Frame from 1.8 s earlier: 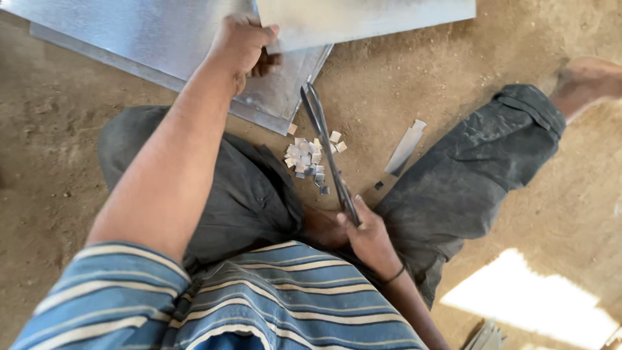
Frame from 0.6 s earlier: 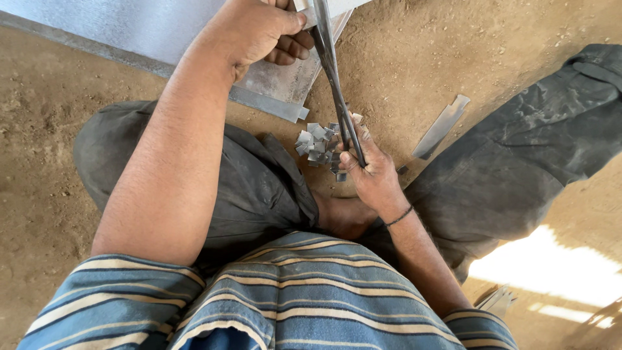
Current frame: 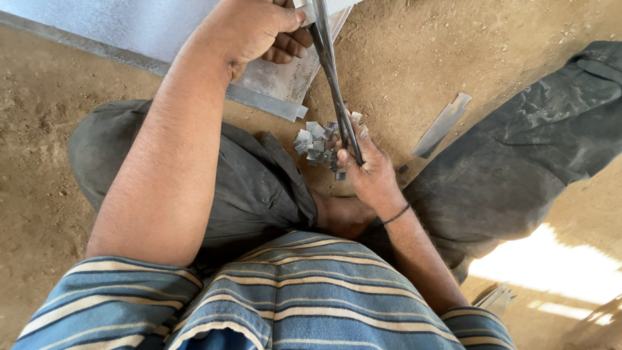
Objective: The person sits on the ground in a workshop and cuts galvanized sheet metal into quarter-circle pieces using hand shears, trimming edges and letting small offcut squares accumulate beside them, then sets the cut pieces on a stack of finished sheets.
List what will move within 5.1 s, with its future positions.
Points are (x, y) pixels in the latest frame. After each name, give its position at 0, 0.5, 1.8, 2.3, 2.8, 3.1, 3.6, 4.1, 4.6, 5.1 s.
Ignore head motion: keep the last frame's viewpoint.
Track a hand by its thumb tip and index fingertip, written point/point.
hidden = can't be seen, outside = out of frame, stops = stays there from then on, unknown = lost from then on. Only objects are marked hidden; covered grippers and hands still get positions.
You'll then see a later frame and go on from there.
metal hand shears: (333, 81) (339, 78) (335, 61) (324, 52) (368, 184) (381, 182) (377, 167) stops
quarter-circle galvanized sheet: (334, 5) (338, 3) outside outside outside outside outside (143, 271) (209, 32) (211, 4)
small notched metal template: (442, 125) (442, 125) (442, 125) (442, 125) (442, 125) (442, 125) (432, 119) (419, 126) (385, 188) (379, 214)
left hand: (302, 13)/(306, 22) (307, 14)/(310, 22) (312, 7)/(309, 23) (297, 5)/(298, 23) (329, 115)/(307, 101) outside outside (194, 316)/(173, 304) (151, 224)/(157, 191) (131, 128)/(207, 130)
right hand: (340, 152)/(350, 118) (346, 149)/(357, 119) (344, 140)/(334, 131) (329, 145)/(334, 132) (361, 220)/(350, 189) (371, 194)/(380, 185) (415, 123)/(445, 122) (424, 114)/(429, 107) (392, 164)/(391, 154) (386, 190)/(388, 172)

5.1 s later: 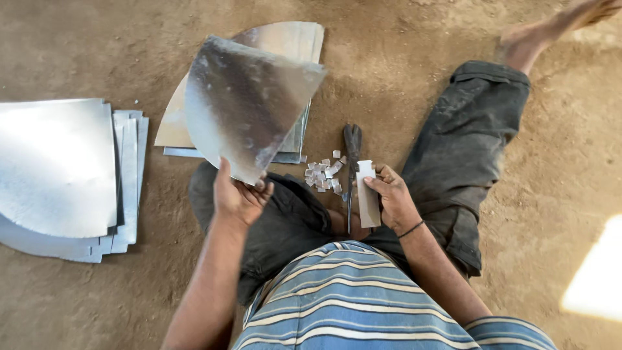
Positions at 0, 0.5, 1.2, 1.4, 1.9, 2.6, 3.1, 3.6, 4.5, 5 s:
quarter-circle galvanized sheet: (248, 102) (232, 176) (224, 171) (228, 172) (220, 166) (223, 159) (209, 168) (224, 212) (232, 218) (239, 219)
small notched metal template: (368, 193) (329, 198) (308, 216) (306, 202) (301, 184) (299, 206) (311, 157) (318, 120) (294, 176) (283, 128)
left hand: (222, 159)/(254, 163) (275, 230)/(281, 219) (294, 209)/(301, 201) (294, 209)/(302, 202) (291, 207)/(295, 198) (280, 219)/(292, 212) (191, 227)/(194, 190) (273, 279)/(271, 266) (263, 149)/(244, 135) (265, 152)/(248, 137)
right hand: (368, 178)/(365, 169) (330, 208)/(325, 203) (329, 211)/(313, 209) (322, 196)/(310, 198) (316, 179)/(306, 180) (306, 213)/(304, 200) (313, 162)/(316, 157) (323, 126)/(322, 119) (307, 178)/(297, 174) (293, 118)/(288, 120)

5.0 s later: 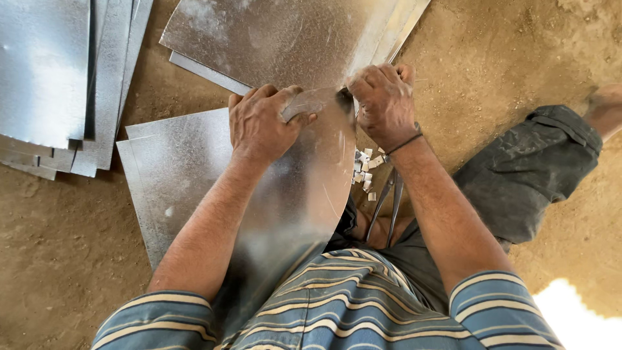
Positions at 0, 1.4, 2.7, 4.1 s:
quarter-circle galvanized sheet: (258, 194) (227, 188) outside (223, 101)
small notched metal template: (345, 98) (338, 194) (332, 206) (336, 168)
left hand: (314, 123)/(296, 91) (313, 111)/(298, 85) (220, 124)/(254, 106) (325, 160)/(339, 150)
right hand: (358, 86)/(352, 88) (349, 208)/(341, 197) (350, 236)/(340, 220) (338, 178)/(350, 174)

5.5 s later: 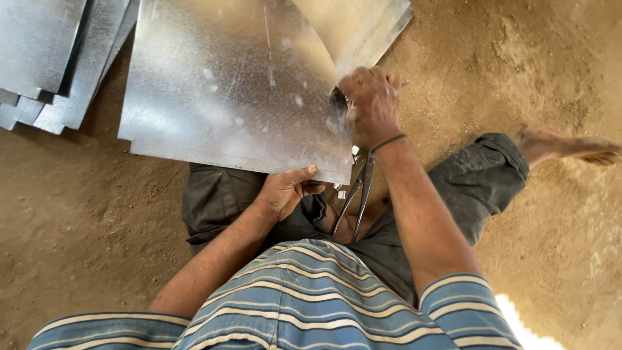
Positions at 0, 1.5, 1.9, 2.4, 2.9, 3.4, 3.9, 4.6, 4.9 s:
metal hand shears: (363, 187) (375, 165) (373, 145) (372, 145) (370, 151) (368, 153) (369, 153) (365, 158) (355, 146)
quarter-circle galvanized sheet: (233, 87) (296, 49) (298, 70) (297, 79) (304, 81) (305, 84) (300, 79) (334, 75) (334, 82)
small notched metal template: (339, 98) (399, 168) stops
left hand: (309, 169)/(315, 166) (352, 104)/(353, 101) (357, 110)/(358, 108) (359, 110)/(360, 110) (358, 112)/(360, 111) (359, 112)/(361, 113) (360, 114)/(358, 118) (329, 112)/(327, 112) (326, 114)/(329, 117)
right hand: (350, 102)/(342, 96) (354, 219)/(360, 196) (359, 200)/(374, 171) (356, 199)/(372, 174) (346, 201)/(349, 203) (342, 203)/(350, 209) (349, 210)/(348, 203) (387, 204)/(381, 193) (378, 190)/(373, 181)

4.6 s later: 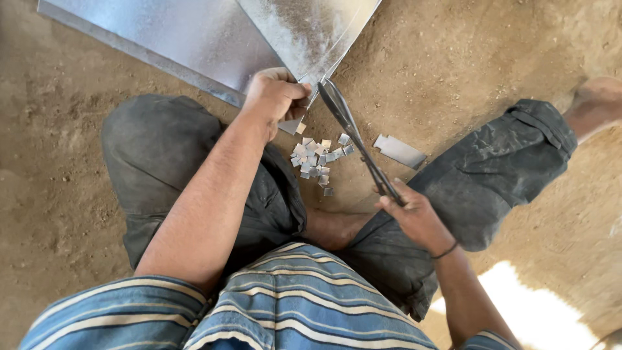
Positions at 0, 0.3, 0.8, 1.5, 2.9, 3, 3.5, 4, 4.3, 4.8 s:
metal hand shears: (358, 141) (345, 126) (340, 122) (337, 123) (336, 118) (336, 120) (319, 110) (323, 139) (374, 206) (396, 202)
quarter-circle galvanized sheet: (311, 27) (312, 37) (311, 46) (310, 49) (306, 18) (305, 5) (299, 12) outside outside outside
left hand: (307, 84)/(304, 86) (304, 87)/(308, 92) (304, 89)/(308, 93) (302, 86)/(306, 94) (301, 85)/(305, 92) (304, 83)/(305, 92) (295, 86)/(298, 92) (297, 62)/(296, 83) (297, 77)/(290, 76) (324, 120)/(296, 97)
right hand: (382, 200)/(377, 183) (373, 184)/(368, 169) (366, 177)/(364, 154) (362, 179)/(363, 173) (362, 172)/(369, 171) (362, 177)/(362, 172) (338, 173)/(350, 168) (338, 200)/(331, 189) (376, 256)/(368, 231) (381, 249)/(377, 226)

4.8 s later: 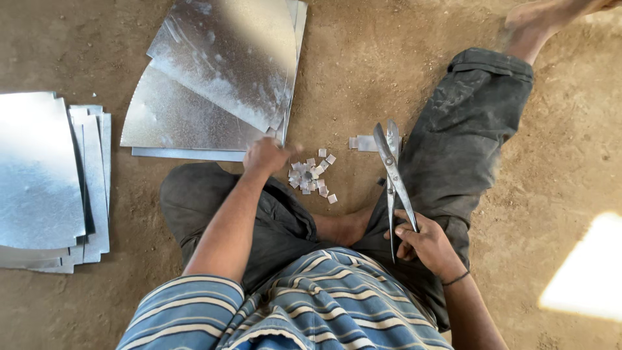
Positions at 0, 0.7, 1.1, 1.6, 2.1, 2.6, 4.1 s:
metal hand shears: (395, 183) (390, 180) (395, 174) (354, 169) (337, 157) (331, 149) (339, 155)
quarter-circle galvanized sheet: (238, 53) (239, 38) (233, 63) (232, 77) (269, 94) (281, 105) (282, 111)
left hand: (303, 146)/(281, 143) (115, 100)/(127, 87) (295, 129)/(304, 136) (264, 117)/(275, 122) (305, 116)/(307, 119) stops
right hand: (401, 229)/(394, 213) (399, 225)/(393, 210) (395, 223)/(395, 203) (354, 227)/(357, 198) (336, 210)/(341, 191) (326, 202)/(334, 174) (329, 208)/(336, 216)

